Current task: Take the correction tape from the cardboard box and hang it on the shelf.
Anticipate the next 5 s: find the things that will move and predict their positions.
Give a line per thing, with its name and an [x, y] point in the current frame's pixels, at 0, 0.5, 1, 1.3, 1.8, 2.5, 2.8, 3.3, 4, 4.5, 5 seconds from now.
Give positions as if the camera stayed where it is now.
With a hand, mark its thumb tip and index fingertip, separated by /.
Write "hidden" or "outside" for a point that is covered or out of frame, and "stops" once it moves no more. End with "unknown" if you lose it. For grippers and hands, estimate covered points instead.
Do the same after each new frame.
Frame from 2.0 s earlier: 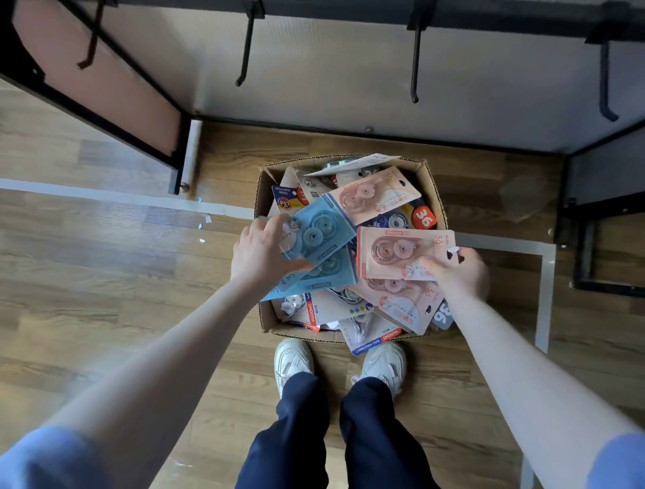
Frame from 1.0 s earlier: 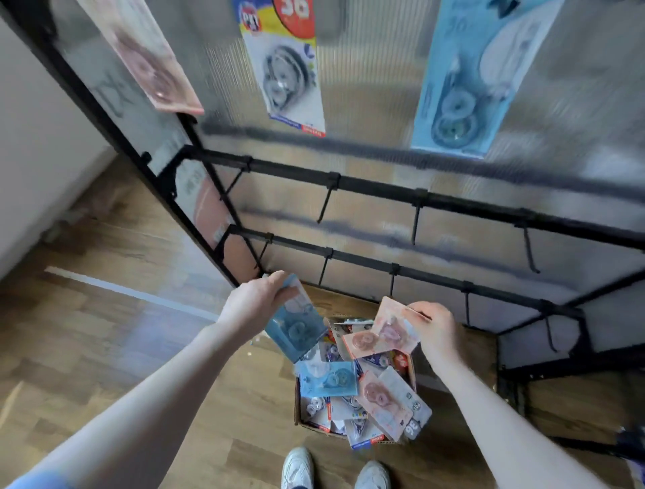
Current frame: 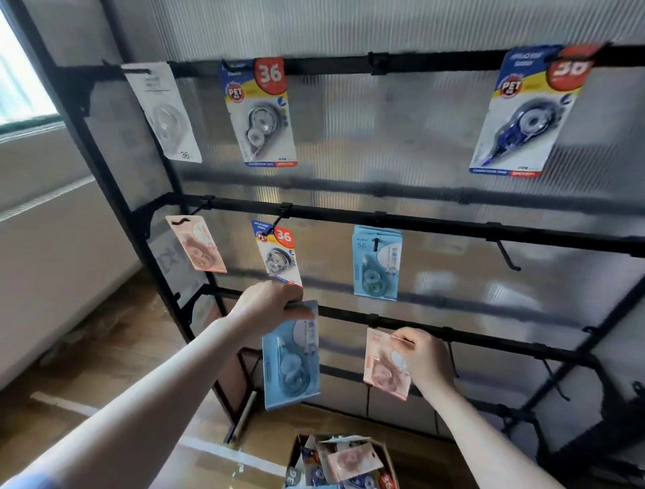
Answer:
light blue correction tape pack: [291, 358] [335, 332] [373, 288] [374, 289] [372, 276] [377, 270] stops
pink correction tape pack: [388, 363] [424, 338] [451, 331] [460, 329] [449, 328] [428, 330] [390, 335] [243, 312] [172, 255] [174, 244] [187, 247]
left hand: [315, 310]/[286, 307] [332, 295]/[330, 288] [378, 250]/[385, 243] [381, 245]/[386, 238] [376, 239]/[381, 235] [349, 259]/[359, 239] [300, 286]/[307, 267] [148, 320]/[151, 307] [140, 291]/[149, 281] [150, 279]/[158, 273] [146, 282]/[157, 273]
right hand: [392, 338]/[390, 340] [429, 310]/[425, 315] [453, 304]/[450, 306] [459, 304]/[457, 306] [448, 303]/[447, 301] [425, 304]/[422, 303] [384, 306]/[384, 305] [248, 288]/[247, 290] [179, 236]/[177, 232] [180, 221]/[179, 216] [192, 220]/[191, 216]

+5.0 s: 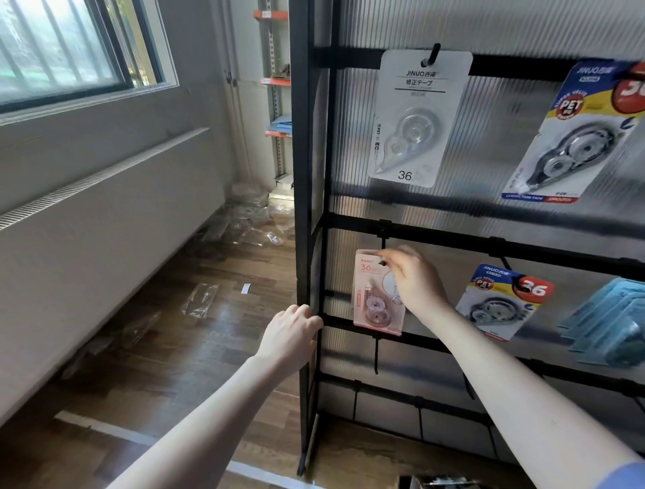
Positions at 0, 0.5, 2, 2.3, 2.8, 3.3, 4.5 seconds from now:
left hand: [316, 333]/[321, 317] [318, 333]/[321, 319] outside/[484, 488] outside outside outside outside
right hand: [390, 258]/[379, 250] [391, 252]/[380, 243] outside outside outside outside outside

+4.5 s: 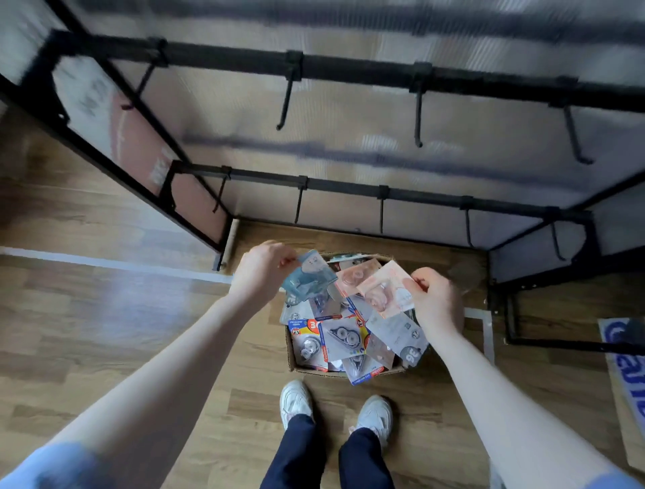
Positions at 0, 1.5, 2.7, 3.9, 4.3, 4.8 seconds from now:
light blue correction tape pack: [307, 276] hidden outside outside stops
pink correction tape pack: [388, 290] [627, 67] [575, 69] [510, 91] [296, 78] outside
right hand: [409, 278]/[407, 280] outside outside outside outside unknown

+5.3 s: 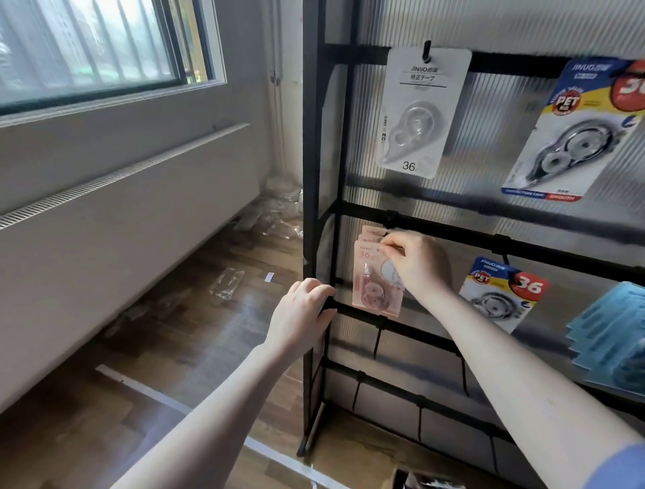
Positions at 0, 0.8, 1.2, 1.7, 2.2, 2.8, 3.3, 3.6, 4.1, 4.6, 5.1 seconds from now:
pink correction tape pack: [378, 279] [379, 273] [380, 269] [366, 269] stops
left hand: [332, 306]/[332, 290] [332, 308]/[334, 290] [336, 311]/[341, 292] [386, 342]/[389, 318] [538, 442]/[528, 411] outside/[501, 471] outside outside outside outside outside
right hand: [384, 244]/[381, 242] [387, 235]/[382, 232] [406, 250]/[405, 231] [460, 329]/[461, 320] [606, 459]/[599, 447] outside outside outside outside outside outside

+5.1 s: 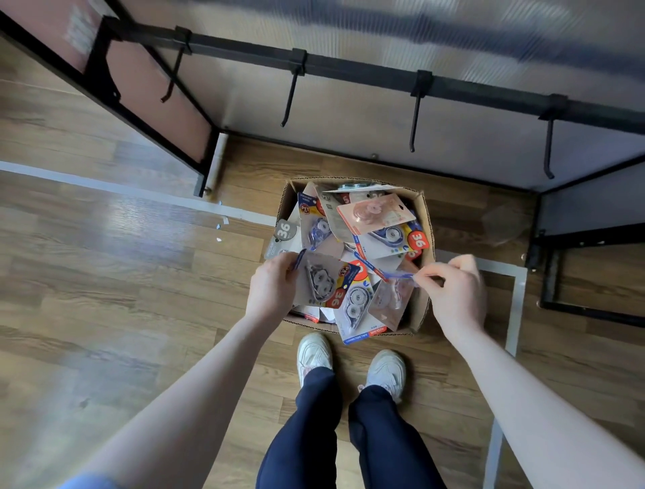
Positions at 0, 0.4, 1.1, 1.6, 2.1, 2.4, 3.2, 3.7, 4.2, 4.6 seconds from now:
black correction tape pack with red 36 label: [324, 281] [315, 268] hidden hidden hidden hidden hidden hidden hidden hidden
dark blue correction tape pack with red 36 label: [388, 272] [422, 266] hidden hidden hidden hidden hidden hidden hidden hidden
left hand: [294, 264]/[297, 261] [282, 224]/[288, 216] unknown
right hand: [420, 274]/[420, 275] [454, 242]/[448, 238] unknown

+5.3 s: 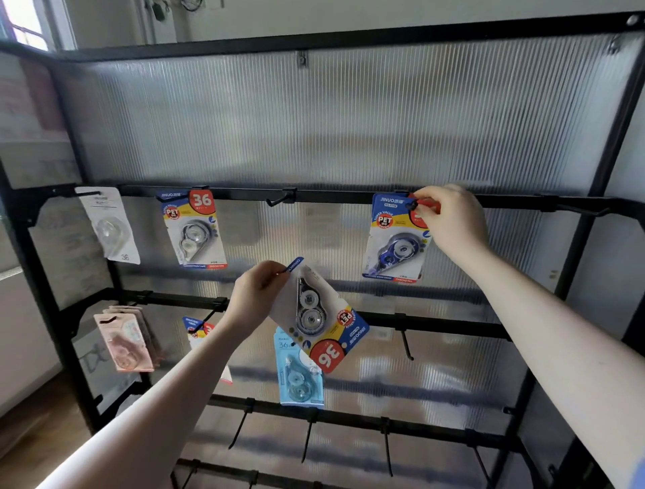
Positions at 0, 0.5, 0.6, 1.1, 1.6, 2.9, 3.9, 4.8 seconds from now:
black correction tape pack with red 36 label: [316, 315] [283, 331] [269, 327] [187, 318] [170, 304] [195, 229] [208, 232] [197, 258]
dark blue correction tape pack with red 36 label: [398, 238] [409, 246] stops
left hand: [285, 273]/[287, 276] [245, 291]/[249, 293] [227, 289]/[232, 291] [120, 284]/[128, 284] [90, 277]/[97, 277] [125, 331]/[130, 318] [111, 343]/[119, 333] [199, 452]/[202, 433]
right hand: [421, 203]/[418, 191] [423, 267]/[442, 243] [395, 284]/[410, 260] [240, 304]/[255, 291] [168, 326]/[175, 321] [151, 187]/[157, 190] [194, 191]/[198, 180] [273, 448]/[277, 436]

